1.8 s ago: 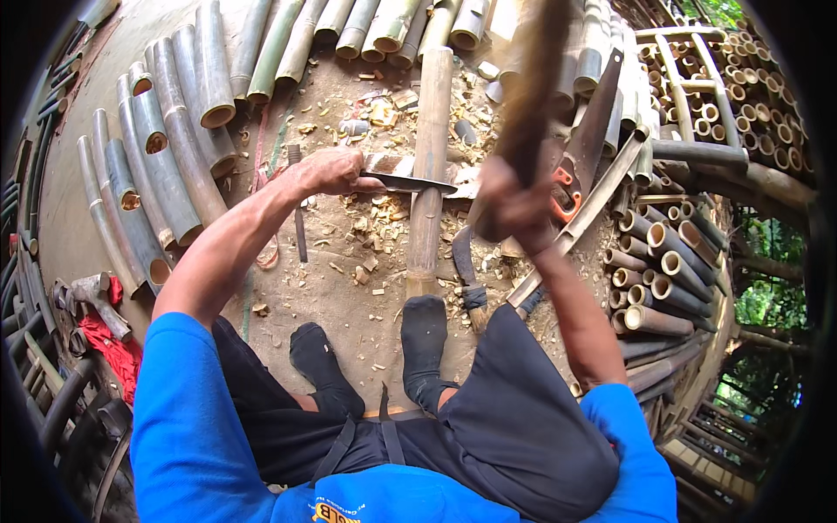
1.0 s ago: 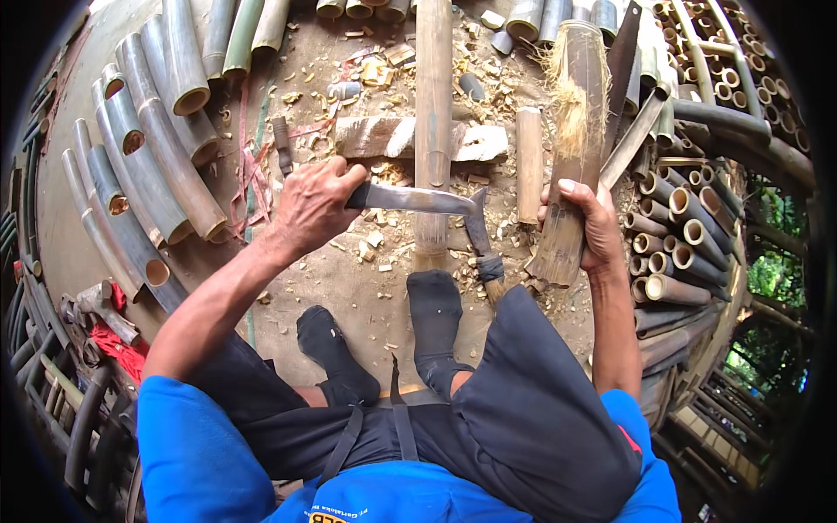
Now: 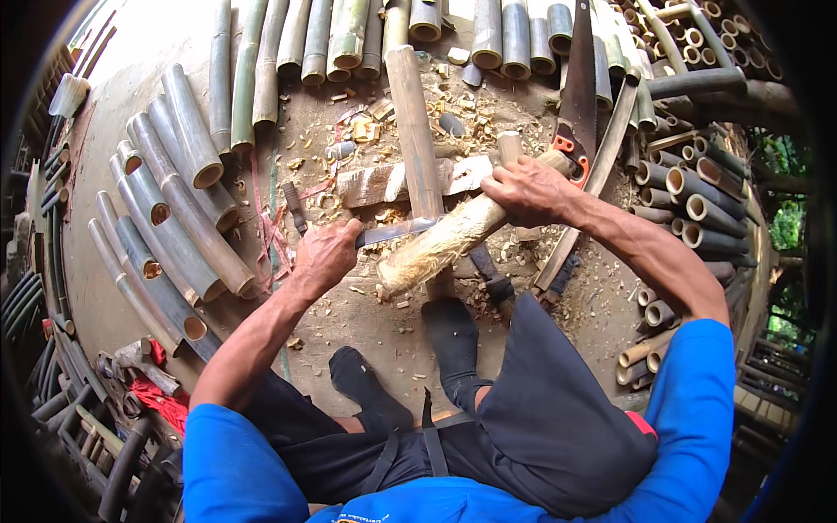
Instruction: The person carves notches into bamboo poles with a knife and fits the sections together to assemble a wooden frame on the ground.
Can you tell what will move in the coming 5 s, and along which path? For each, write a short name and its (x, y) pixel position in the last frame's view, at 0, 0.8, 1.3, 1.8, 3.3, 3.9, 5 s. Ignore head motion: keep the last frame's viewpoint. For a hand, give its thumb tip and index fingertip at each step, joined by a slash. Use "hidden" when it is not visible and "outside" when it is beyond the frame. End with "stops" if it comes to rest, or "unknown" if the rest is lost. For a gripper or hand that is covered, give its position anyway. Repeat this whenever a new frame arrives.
straight knife with black handle: (377, 235) (372, 229) (379, 213) (388, 194) (386, 196) (371, 234) (369, 218)
frayed wooden club mallet: (468, 225) (462, 218) (428, 193) (528, 139) (447, 121) (467, 152) (434, 228)
left hand: (347, 241)/(346, 240) (346, 230)/(344, 230) (370, 241)/(369, 224) (374, 201)/(351, 206) (374, 207)/(348, 211) (351, 248)/(340, 231) (333, 229)/(340, 228)
right hand: (501, 204)/(493, 189) (499, 196)/(494, 185) (500, 197)/(486, 158) (521, 186)/(528, 151) (456, 174)/(470, 123) (474, 205)/(482, 156) (462, 222)/(455, 205)

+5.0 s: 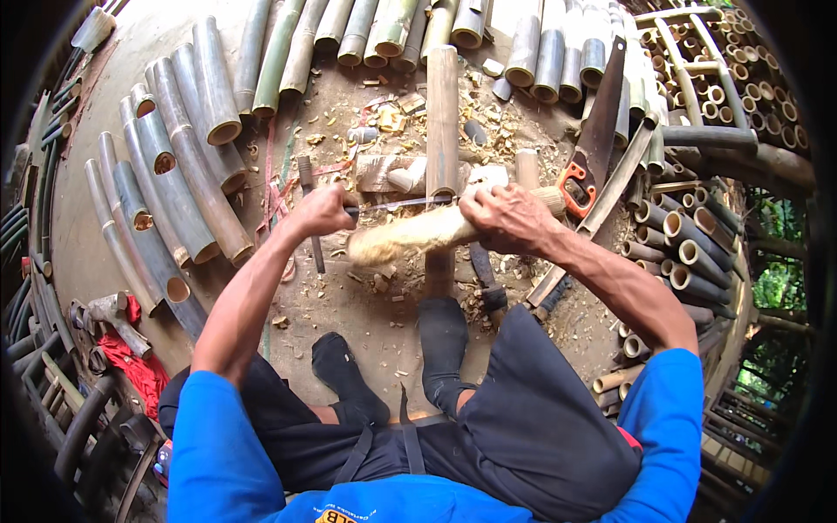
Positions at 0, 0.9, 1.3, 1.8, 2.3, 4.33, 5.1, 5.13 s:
straight knife with black handle: (382, 207) (390, 218) (384, 214) (388, 191) (401, 215) (285, 160) stops
frayed wooden club mallet: (447, 228) (459, 267) (481, 211) (531, 138) (499, 176) (588, 278) stops
left hand: (344, 210)/(350, 211) (356, 218)/(357, 216) (358, 212)/(357, 208) (372, 199)/(351, 196) (386, 221)/(358, 216) (267, 290)/(259, 262) (417, 289)/(414, 244) (418, 293)/(416, 248)
right hand: (475, 227)/(472, 209) (496, 243)/(485, 224) (507, 211)/(501, 192) (518, 189)/(533, 149) (502, 227)/(518, 185) (401, 178)/(391, 171) (487, 297)/(499, 284) (488, 297)/(500, 284)

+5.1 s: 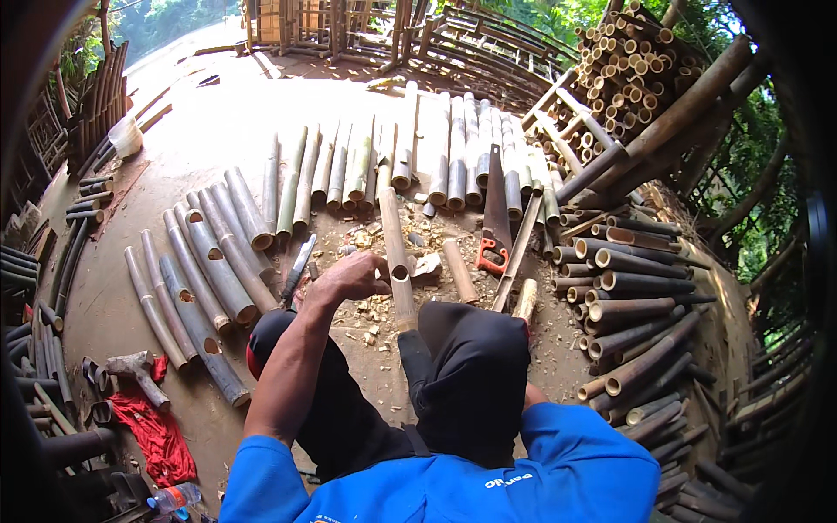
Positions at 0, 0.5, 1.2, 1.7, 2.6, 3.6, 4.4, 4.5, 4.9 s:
curved sickle knife with wrapped handle: hidden (468, 261) (422, 291) (421, 287) (417, 294) (377, 322) (376, 306) (390, 301) (371, 313)
left hand: (389, 295)/(385, 278) (342, 283)/(336, 267) (441, 313)/(477, 277) (443, 277)/(461, 255) (443, 280)/(431, 235) (349, 304)/(351, 297) (359, 295)/(351, 291) (366, 284)/(367, 276) (366, 308)/(351, 303)
right hand: (456, 355)/(464, 345) (466, 246)/(453, 251) (434, 301)/(435, 299) (448, 295)/(446, 286) (442, 292)/(434, 284) (395, 296)/(382, 300) (396, 279)/(387, 279) (402, 282)/(391, 282) (391, 281)/(384, 285)

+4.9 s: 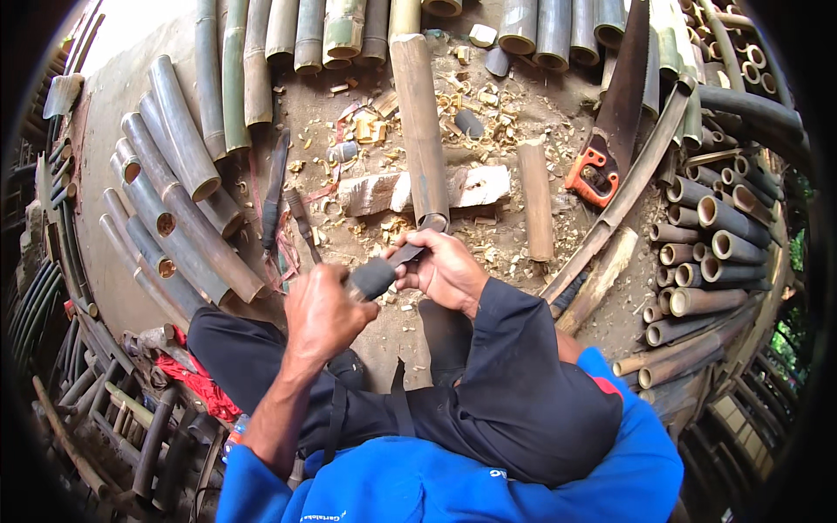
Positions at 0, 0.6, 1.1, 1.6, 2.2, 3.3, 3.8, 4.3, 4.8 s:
curved sickle knife with wrapped handle: (385, 271) (382, 277) (418, 296) (416, 247) (471, 222) (485, 192) (460, 241) (452, 229) (469, 269)
left hand: (368, 311)/(347, 293) (353, 308)/(342, 292) (425, 339)/(410, 324) (383, 266)/(373, 268) (519, 261)/(560, 225) (479, 204)/(463, 143) (525, 243)/(512, 161) (512, 253)/(494, 177) (473, 302)/(526, 235)
right hand: (413, 233)/(400, 243) (413, 251)/(397, 257) (420, 265)/(419, 278) (424, 225)/(398, 229) (507, 239)/(504, 220) (463, 188)/(460, 175) (517, 242)/(496, 217) (512, 239)/(498, 216) (473, 285)/(493, 230)

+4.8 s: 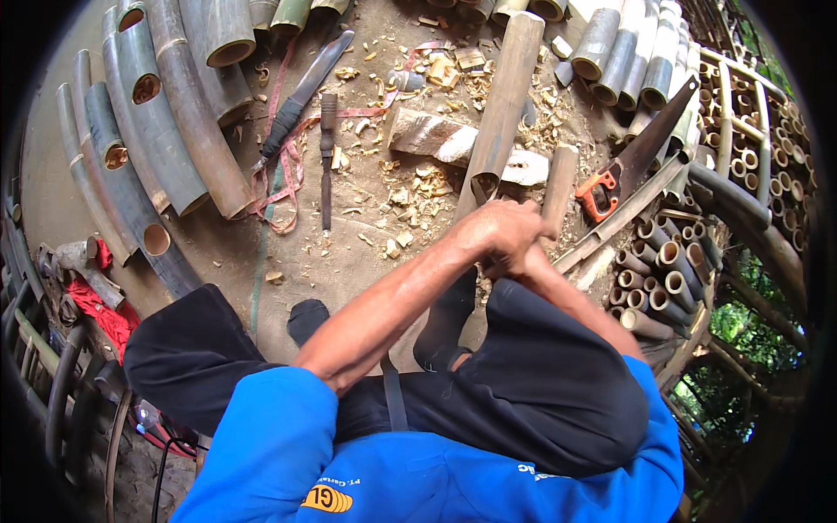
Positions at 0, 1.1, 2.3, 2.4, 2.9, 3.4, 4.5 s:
curved sickle knife with wrapped handle: (490, 242) (471, 259) (512, 221) (511, 205) (564, 174) (506, 203) (520, 287)
left hand: (507, 272)/(563, 225) (463, 296)/(442, 275) (541, 291)/(589, 266) (536, 263)/(578, 243) (547, 191)/(579, 135) (557, 233)/(586, 160) (447, 249)/(452, 228)
right hand: (483, 259)/(509, 213) (478, 217)/(467, 234) (486, 262)/(486, 250) (504, 248)/(508, 234) (531, 169)/(530, 151) (536, 239)/(526, 213) (526, 242)/(556, 238)

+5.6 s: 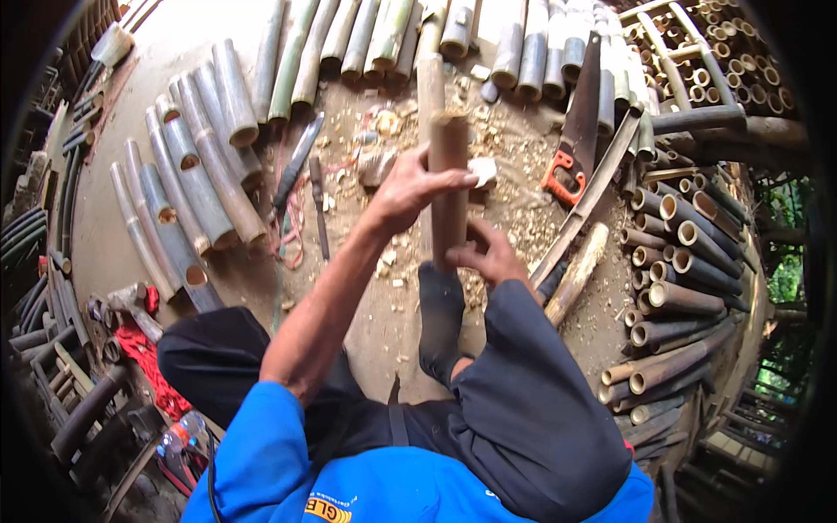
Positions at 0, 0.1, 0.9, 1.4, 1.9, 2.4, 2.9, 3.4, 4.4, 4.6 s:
curved sickle knife with wrapped handle: (490, 265) (490, 265) (490, 265) (486, 260) (449, 200) (466, 158) (418, 167) (428, 200) (417, 237) (440, 246)
short tan bamboo tube: (449, 190) (472, 164) (459, 157) (431, 142) (298, 190) stops
left hand: (471, 179)/(461, 158) (486, 187)/(479, 151) (459, 195)/(460, 149) (448, 169)/(423, 140) (495, 260)/(547, 214) (486, 178)/(496, 131) (489, 179)/(455, 120) (476, 254)/(508, 190) (389, 264)/(382, 245) (436, 290)/(410, 265)
right hand: (451, 251)/(454, 218) (459, 226)/(464, 187) (478, 158)/(481, 133) (485, 285)/(506, 276) (469, 246)/(470, 215) (489, 184)/(492, 171) (488, 184)/(474, 168) (460, 248)/(460, 237) (435, 216)/(418, 230) (442, 218)/(433, 237)

